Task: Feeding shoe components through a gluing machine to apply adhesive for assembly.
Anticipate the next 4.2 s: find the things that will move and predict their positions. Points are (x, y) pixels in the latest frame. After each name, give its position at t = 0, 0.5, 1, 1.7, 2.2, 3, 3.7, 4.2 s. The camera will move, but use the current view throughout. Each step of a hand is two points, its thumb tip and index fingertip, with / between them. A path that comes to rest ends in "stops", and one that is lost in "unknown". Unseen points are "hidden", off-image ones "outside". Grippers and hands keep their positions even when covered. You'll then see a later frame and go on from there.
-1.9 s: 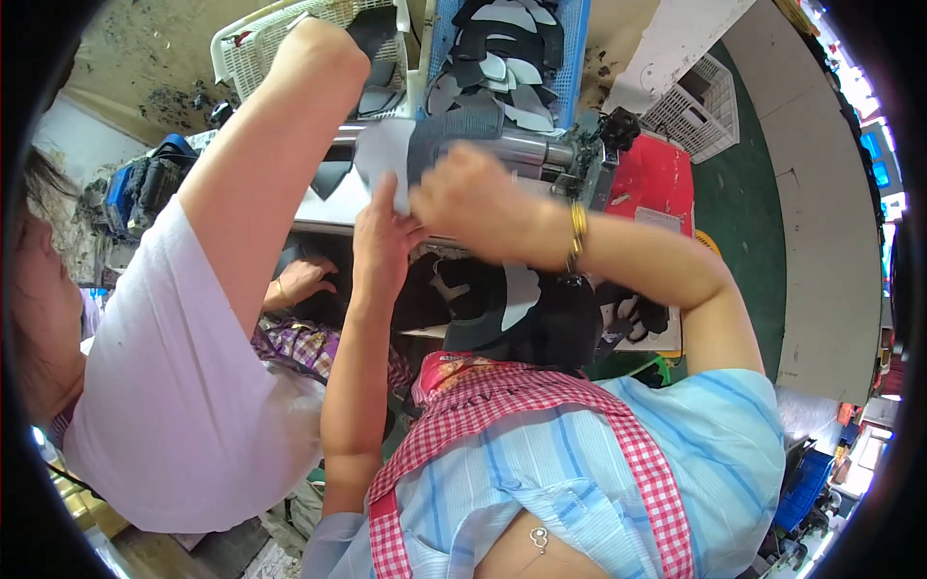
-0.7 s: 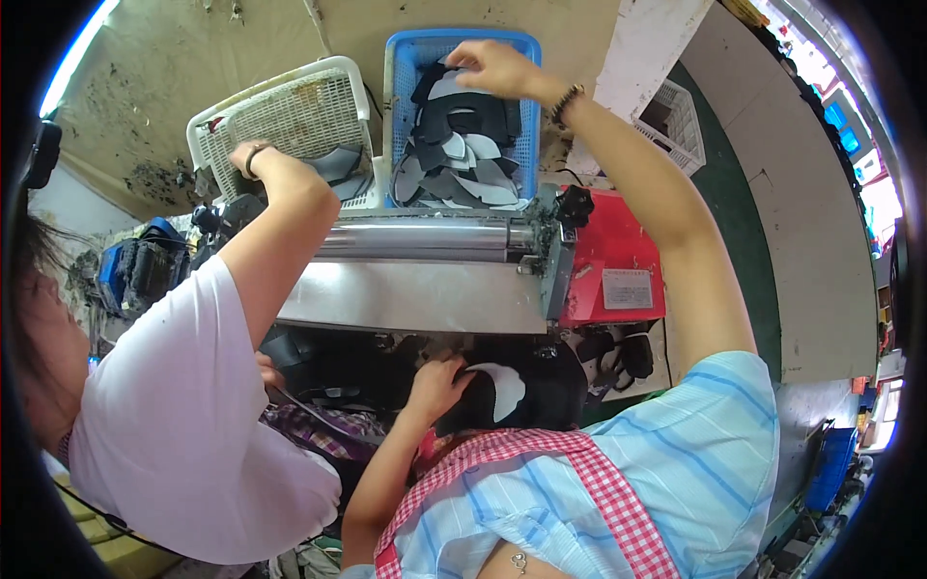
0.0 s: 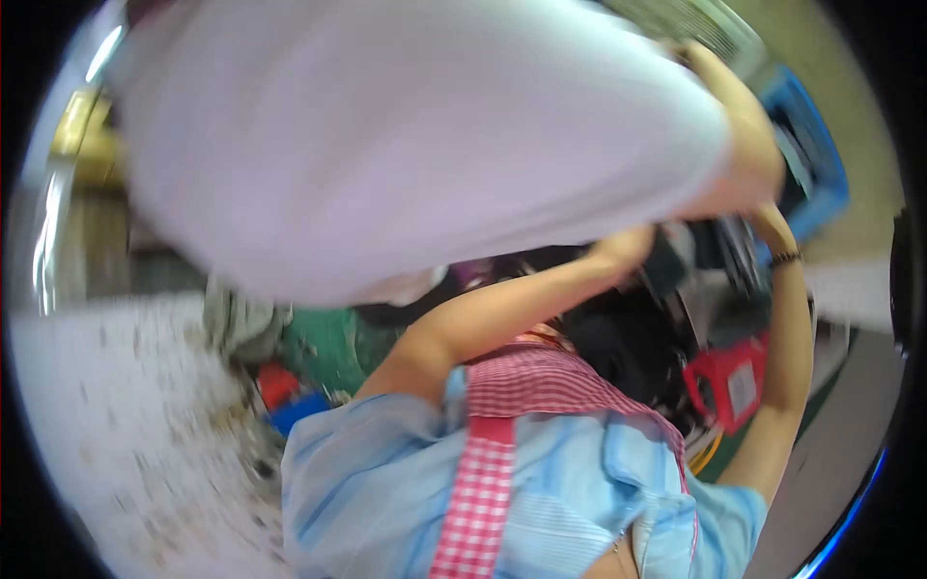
black and grey U-shaped shoe upper: (663, 258) (649, 249) (633, 241) (739, 143) (779, 160) stops
black and grey U-shaped shoe upper: hidden hidden hidden (615, 357) (620, 370) (661, 199) (636, 241) (694, 179)
left hand: (652, 204)/(655, 204) (722, 193)/(719, 223) (615, 244)/(628, 243) (603, 347)/(609, 318) (593, 350)/(601, 340) (645, 177)/(642, 191) (589, 216)/(598, 217) (625, 223)/(622, 228)
right hand: (736, 187)/(724, 171) (724, 218)/(731, 215) (743, 198)/(740, 193) (770, 140)/(775, 135) (706, 341)/(709, 286) (696, 145)/(688, 172) (726, 181)/(730, 174) (712, 162)/(714, 159)

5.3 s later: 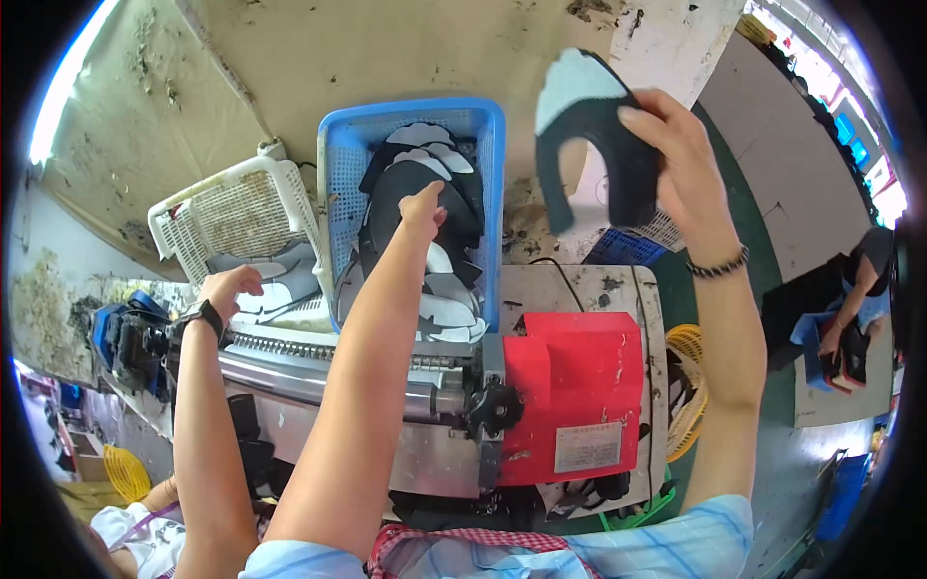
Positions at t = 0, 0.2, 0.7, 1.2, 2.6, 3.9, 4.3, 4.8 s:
black and grey U-shaped shoe upper: (411, 195) (441, 193) (334, 152) (438, 206) (398, 278) hidden hidden hidden
black and grey U-shaped shoe upper: (594, 127) (630, 162) (467, 162) hidden hidden hidden hidden hidden
black and grey U-shaped shoe upper: hidden hidden hidden hidden (357, 433) (357, 287) hidden hidden
black and grey U-shaped shoe upper: hidden hidden hidden hidden hidden (478, 500) (459, 532) (340, 409)
left hand: (461, 187)/(451, 197) (476, 181)/(463, 189) (331, 156)/(340, 161) (397, 196)/(396, 202) (322, 448)/(329, 451) (474, 498)/(459, 476) (427, 528)/(430, 524) (309, 406)/(285, 396)
right hand: (639, 121)/(628, 105) (660, 152)/(650, 139) (490, 141)/(502, 128) (606, 196)/(612, 198) (372, 372)/(386, 327) (370, 251)/(369, 239) (407, 207)/(403, 176) (337, 331)/(371, 309)

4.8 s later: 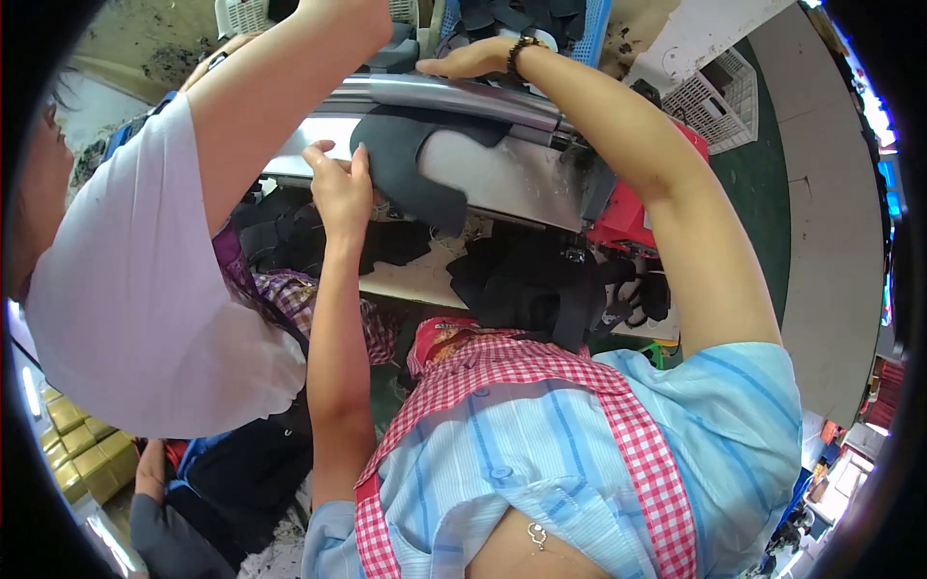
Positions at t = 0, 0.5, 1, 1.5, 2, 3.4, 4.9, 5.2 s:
black and grey U-shaped shoe upper: (406, 152) (395, 134) (427, 119) outside outside hidden hidden hidden
black and grey U-shaped shoe upper: hidden hidden hidden (538, 290) (418, 214) (447, 113) outside outside
black and grey U-shaped shoe upper: hidden hidden hidden hidden hidden (532, 274) (416, 103) (425, 193)
left hand: (365, 152)/(335, 146) (378, 173)/(391, 170) (469, 224)/(460, 226) (519, 286)/(503, 262) (392, 252)/(392, 237) (475, 228)/(464, 233) (395, 140)/(428, 148) (392, 220)/(405, 226)
right hand: (414, 72)/(438, 72) (419, 152)/(437, 126) (427, 65)/(439, 56) outside (505, 54)/(496, 39) (438, 58)/(446, 54) (438, 133)/(452, 123) (427, 70)/(444, 69)

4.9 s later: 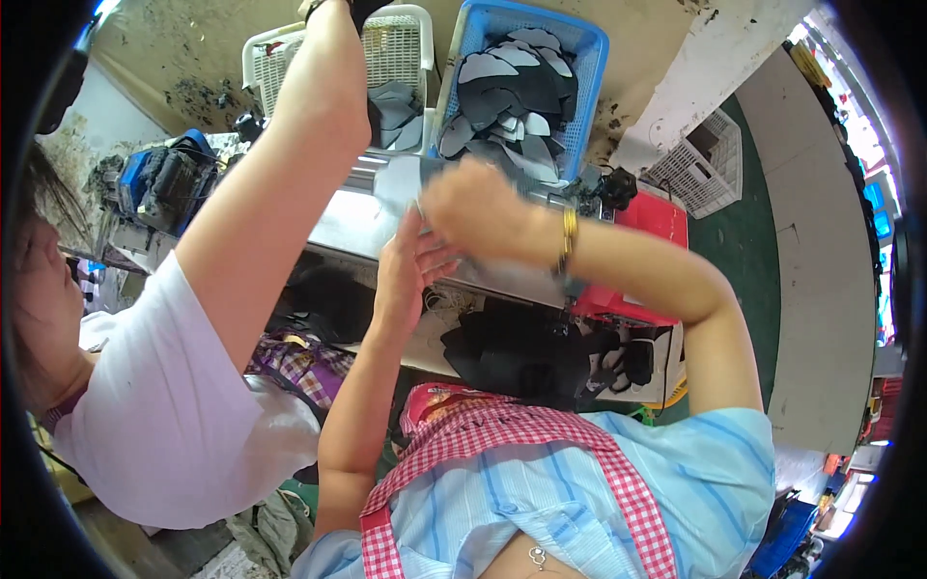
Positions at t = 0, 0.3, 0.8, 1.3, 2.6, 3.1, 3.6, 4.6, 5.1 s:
black and grey U-shaped shoe upper: (427, 188) (429, 269) (456, 122) (530, 66) (527, 74) (527, 74) hidden hidden hidden
black and grey U-shaped shoe upper: hidden hidden (523, 346) (530, 351) (428, 195) (439, 216) (526, 73) (517, 76) (517, 76)
black and grey U-shaped shoe upper: hidden hidden hidden hidden hidden hidden (533, 360) (423, 226) (421, 202)
left hand: (407, 222)/(435, 228) (398, 292)/(410, 298) (520, 349)/(494, 324) (507, 361)/(496, 345) (401, 232)/(414, 236) (409, 257)/(414, 273) (515, 362)/(508, 350) (371, 284)/(373, 291) (410, 249)/(395, 243)
right hand: (445, 217)/(458, 208) (438, 156)/(453, 153) (459, 77)/(466, 69) (548, 49)/(557, 27) (438, 236)/(448, 217) (435, 159)/(448, 149) (540, 46)/(559, 18) (422, 149)/(449, 155) (436, 147)/(451, 145)

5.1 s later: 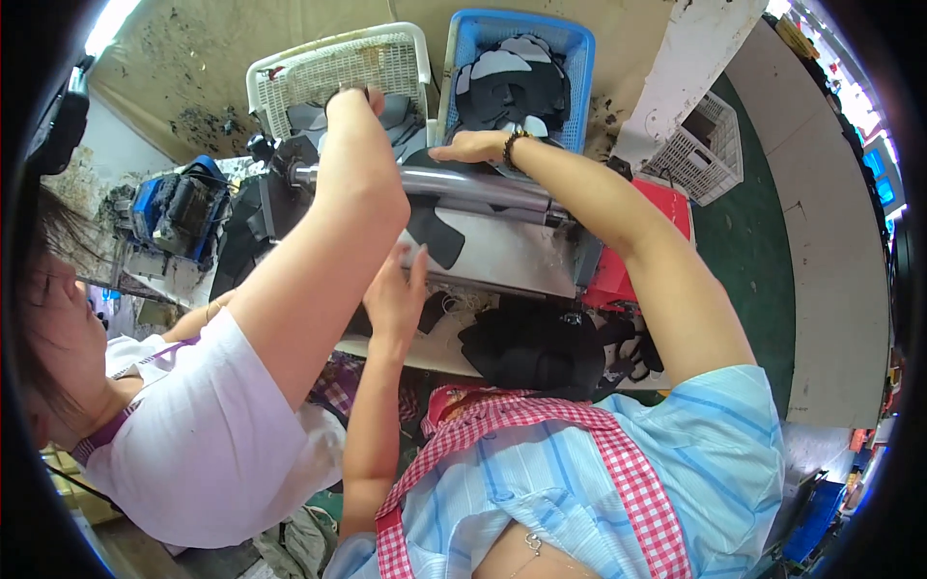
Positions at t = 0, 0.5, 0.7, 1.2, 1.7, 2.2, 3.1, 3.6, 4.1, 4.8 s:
black and grey U-shaped shoe upper: (426, 210) (410, 274) (431, 270) (448, 123) (507, 84) (503, 86) (503, 86) hidden hidden hidden
black and grey U-shaped shoe upper: hidden hidden hidden (540, 344) (543, 347) (453, 284) (419, 238) (431, 247) (459, 170) (504, 87)
left hand: (418, 253)/(404, 250) (402, 293)/(414, 278) (413, 272)/(427, 265) (543, 344)/(517, 316) (530, 358)/(515, 350) (414, 316)/(410, 296) (387, 258)/(407, 250) (428, 268)/(439, 280) (459, 306)/(467, 316) (495, 383)/(488, 373)
right hand: (435, 157)/(449, 154) (443, 232)/(442, 200) (433, 167)/(450, 159) (450, 109)/(444, 94) (518, 68)/(509, 40) (493, 157)/(479, 135) (436, 240)/(445, 213) (431, 168)/(451, 173) (454, 143)/(462, 141) (523, 107)/(513, 92)

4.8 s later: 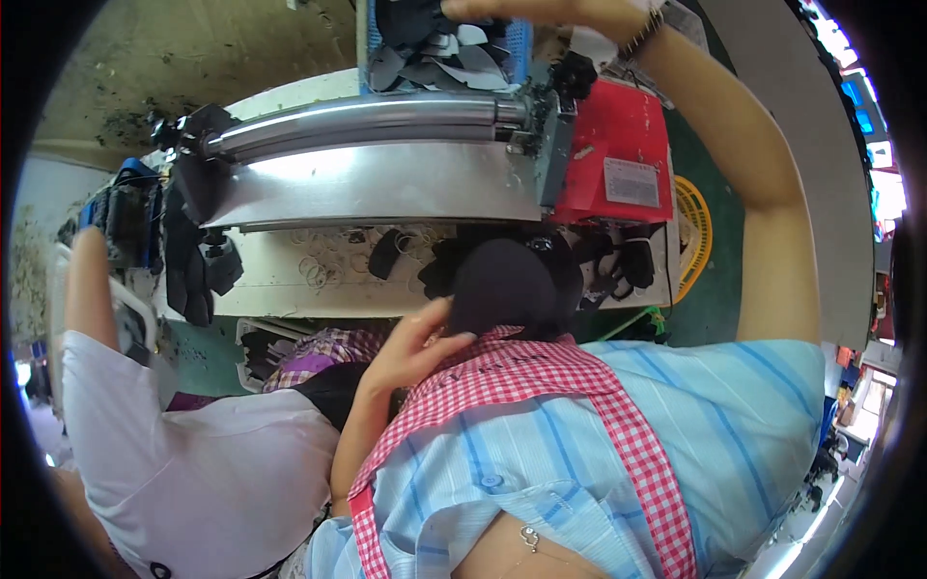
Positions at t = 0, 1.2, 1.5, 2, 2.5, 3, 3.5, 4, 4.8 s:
black and grey U-shaped shoe upper: (500, 287) (367, 228) (366, 136) outside outside stops
black and grey U-shaped shoe upper: hidden hidden (496, 270) (503, 279) (372, 263) (348, 225) (358, 180) (363, 182) (322, 89)
left hand: (458, 333)/(449, 323) (332, 253)/(338, 249) (439, 238)/(433, 253) (493, 286)/(476, 267) (351, 292)/(345, 267) (324, 302)/(308, 262) (339, 228)/(350, 218) (342, 210)/(357, 223) (312, 174)/(359, 172)
right hand: (432, 15)/(419, 3) (352, 76)/(363, 74) (365, 86)/(378, 77) outside (399, 51)/(381, 29) (349, 87)/(337, 73) (337, 89)/(374, 95) (355, 93)/(386, 104) (347, 75)/(345, 64)

